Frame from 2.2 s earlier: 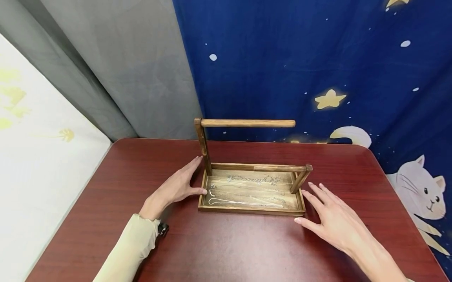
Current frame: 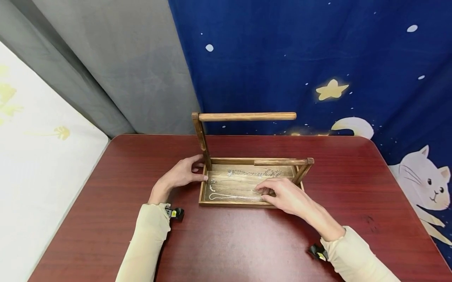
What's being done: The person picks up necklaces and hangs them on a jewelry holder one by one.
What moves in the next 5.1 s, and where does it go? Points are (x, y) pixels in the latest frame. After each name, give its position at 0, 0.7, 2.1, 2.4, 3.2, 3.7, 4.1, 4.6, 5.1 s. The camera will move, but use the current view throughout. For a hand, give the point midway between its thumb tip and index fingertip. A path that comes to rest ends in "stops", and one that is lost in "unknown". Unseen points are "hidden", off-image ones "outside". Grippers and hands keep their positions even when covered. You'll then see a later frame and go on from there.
right hand: (254, 194) (249, 193) (246, 197) (247, 197) (249, 197) (250, 197) (249, 197) (246, 194) (246, 192)

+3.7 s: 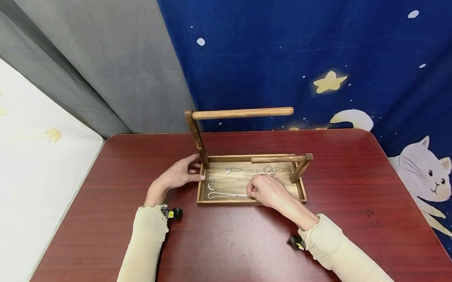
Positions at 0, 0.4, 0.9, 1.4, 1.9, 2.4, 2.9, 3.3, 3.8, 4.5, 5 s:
right hand: (248, 196) (247, 195) (244, 193) (244, 191) (244, 189) (242, 187) (241, 182) (240, 184) (238, 189) (238, 193) (244, 187)

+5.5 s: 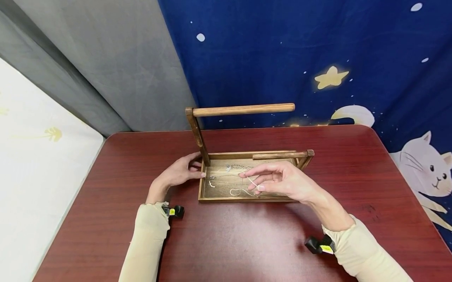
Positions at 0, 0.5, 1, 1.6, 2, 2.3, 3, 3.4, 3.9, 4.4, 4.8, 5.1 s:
silver snake-chain necklace: (250, 190) (257, 189) (264, 185) (275, 178) (285, 178) (297, 177) (309, 169) (325, 167) (331, 159) (325, 150) (319, 145) (317, 139)
right hand: (248, 182) (256, 179) (261, 176) (273, 170) (284, 167) (297, 164) (316, 158) (334, 147) (337, 138) (331, 127) (325, 121) (320, 116)

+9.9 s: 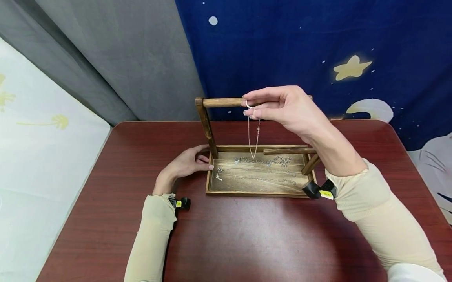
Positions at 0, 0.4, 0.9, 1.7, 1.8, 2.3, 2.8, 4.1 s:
silver snake-chain necklace: (254, 128) (249, 126) (241, 126) (229, 126) (228, 127) (226, 127) (223, 132) (217, 127)
right hand: (244, 105) (239, 105) (230, 107) (218, 106) (216, 106) (210, 106) (206, 109) (212, 119)

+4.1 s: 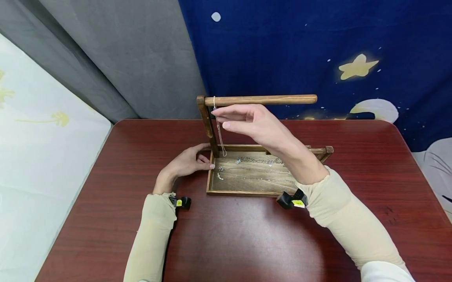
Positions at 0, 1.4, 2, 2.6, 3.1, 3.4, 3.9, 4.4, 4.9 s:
right hand: (214, 119) (248, 121) (260, 124) (269, 129) (272, 138) (273, 143) (274, 152) (275, 158) (272, 166)

